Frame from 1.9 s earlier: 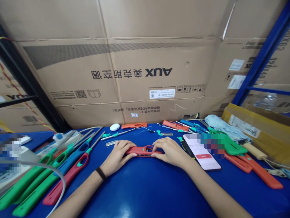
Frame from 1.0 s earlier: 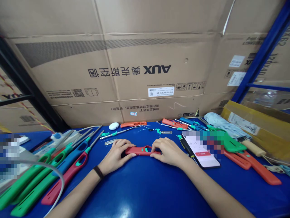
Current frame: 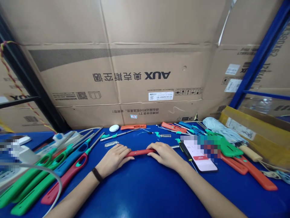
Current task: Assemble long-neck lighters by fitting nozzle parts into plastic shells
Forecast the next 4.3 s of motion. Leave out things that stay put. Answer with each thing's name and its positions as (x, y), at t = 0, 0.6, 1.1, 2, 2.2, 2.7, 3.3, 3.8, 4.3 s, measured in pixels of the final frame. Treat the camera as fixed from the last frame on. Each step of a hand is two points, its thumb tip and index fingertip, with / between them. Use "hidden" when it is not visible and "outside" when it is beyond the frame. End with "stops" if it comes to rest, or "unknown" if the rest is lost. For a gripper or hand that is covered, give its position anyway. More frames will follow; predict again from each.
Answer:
red long-neck lighter: (143, 152) (139, 155) (138, 154) (134, 162) (131, 164) (135, 169) (131, 160) (131, 165) (131, 165)
left hand: (134, 158)/(132, 154) (138, 162)/(131, 160) (135, 157)/(127, 159) (134, 156)/(124, 170) (133, 156)/(124, 175) (139, 160)/(126, 177) (133, 158)/(127, 163) (147, 144)/(148, 143) (158, 140)/(158, 139)
right hand: (150, 154)/(147, 151) (143, 156)/(138, 152) (150, 143)/(144, 136) (149, 153)/(146, 151) (148, 154)/(143, 156) (151, 160)/(149, 159) (172, 166)/(167, 164) (187, 157)/(192, 156) (182, 146)/(187, 146)

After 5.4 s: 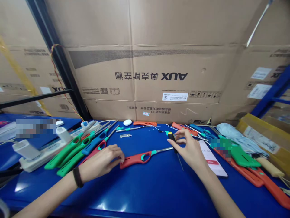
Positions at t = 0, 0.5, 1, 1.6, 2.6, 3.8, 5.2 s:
red long-neck lighter: (140, 159) (139, 158) (142, 158) (155, 158) (154, 158) (154, 165) (149, 162)
black and yellow screwdriver: (173, 140) (175, 142) (169, 141) (143, 132) (141, 135) (142, 139) (145, 140)
left hand: (123, 159)/(122, 165) (121, 163)/(122, 166) (128, 167)/(132, 158) (143, 157)/(146, 149) (143, 156)/(146, 150) (146, 166)/(149, 157) (146, 165)/(149, 157)
right hand: (170, 139)/(176, 136) (172, 140)/(178, 138) (166, 137)/(168, 129) (143, 128)/(144, 120) (141, 132)/(144, 125) (137, 135)/(141, 131) (138, 135)/(141, 133)

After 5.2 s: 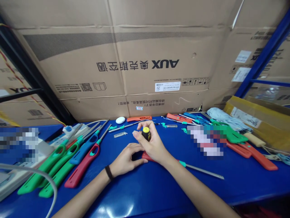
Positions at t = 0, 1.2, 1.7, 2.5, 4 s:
red long-neck lighter: (150, 157) (172, 160) (148, 157) (172, 161) (166, 157)
black and yellow screwdriver: (146, 135) (143, 135) (139, 136) (141, 132) (146, 143)
left hand: (147, 161)/(149, 152) (147, 160)/(149, 152) (147, 160)/(149, 151) (144, 159)/(147, 152) (143, 156)/(147, 149)
right hand: (137, 131)/(139, 128) (138, 132)/(137, 131) (133, 138)/(143, 132) (135, 135)/(144, 132) (132, 142)/(130, 131)

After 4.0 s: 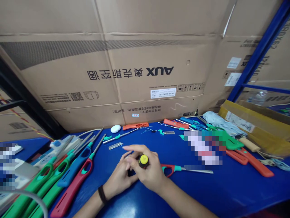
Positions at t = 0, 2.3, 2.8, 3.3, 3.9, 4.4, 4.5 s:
red long-neck lighter: (165, 170) (148, 178) (130, 190) (66, 160) (61, 165) stops
black and yellow screwdriver: (144, 162) hidden (175, 137) (178, 143) (174, 150) (164, 158) (163, 159)
left hand: (140, 170)/(144, 161) (147, 187)/(149, 166) (132, 207)/(124, 190) (77, 162)/(69, 163) (128, 132)/(128, 132) (137, 126)/(134, 125) (137, 127)/(134, 127)
right hand: (128, 162)/(125, 149) (118, 158)/(118, 157) (164, 136)/(167, 135) (167, 138)/(167, 134) (165, 148)/(164, 147) (161, 159)/(156, 159) (160, 161)/(155, 159)

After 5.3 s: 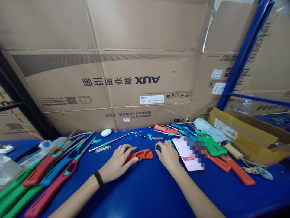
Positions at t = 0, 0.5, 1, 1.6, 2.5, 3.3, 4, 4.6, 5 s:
black and yellow screwdriver: (159, 148) (159, 155) stops
orange-red plastic shell half: (140, 156) (135, 160) (135, 155) (127, 156) (127, 156) (119, 174) (109, 190) stops
orange-red plastic shell half: (140, 154) (137, 158) (137, 158) (136, 160) (139, 154) (138, 158) stops
metal nozzle tube with green collar and wires: (107, 144) (107, 144) (107, 144) (107, 144) (110, 142) (110, 141) (108, 133) (107, 128) (108, 133)
left hand: (136, 161)/(139, 151) (136, 162)/(139, 155) (132, 155)/(133, 152) (119, 146)/(120, 144) (115, 149)/(109, 149) (112, 146)/(110, 146) (104, 139)/(104, 137) (106, 138)/(105, 134) (111, 140)/(111, 138)
right hand: (158, 150)/(157, 148) (148, 148)/(148, 146) (147, 159)/(146, 144) (154, 150)/(149, 151) (144, 163)/(138, 169) (129, 181)/(122, 172) (135, 170)/(128, 165) (144, 153)/(139, 152) (153, 144)/(154, 141)

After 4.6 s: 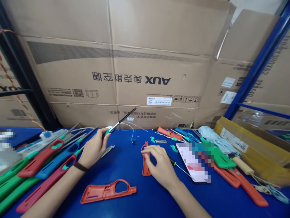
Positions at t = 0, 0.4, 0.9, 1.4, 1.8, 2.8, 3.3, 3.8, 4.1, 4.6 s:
metal nozzle tube with green collar and wires: (118, 124) (123, 128) (103, 114) (118, 124) hidden (130, 150) (132, 150) (129, 144) (129, 143) (136, 145)
left hand: (109, 135)/(108, 131) (115, 138)/(114, 136) (99, 127)/(97, 126) (108, 135)/(108, 132) (122, 147)/(124, 143) (122, 148)/(123, 147) (123, 147)/(124, 145) (118, 142)/(118, 139) (119, 142)/(118, 139) (121, 143)/(120, 141)
right hand: (148, 155)/(143, 154) (157, 146)/(159, 143) (182, 136)/(185, 136) (159, 144)/(165, 133) (145, 161)/(143, 150) (156, 142)/(157, 148) (151, 147)/(153, 147) (146, 168)/(142, 150) (145, 167)/(140, 155) (142, 164)/(137, 158)

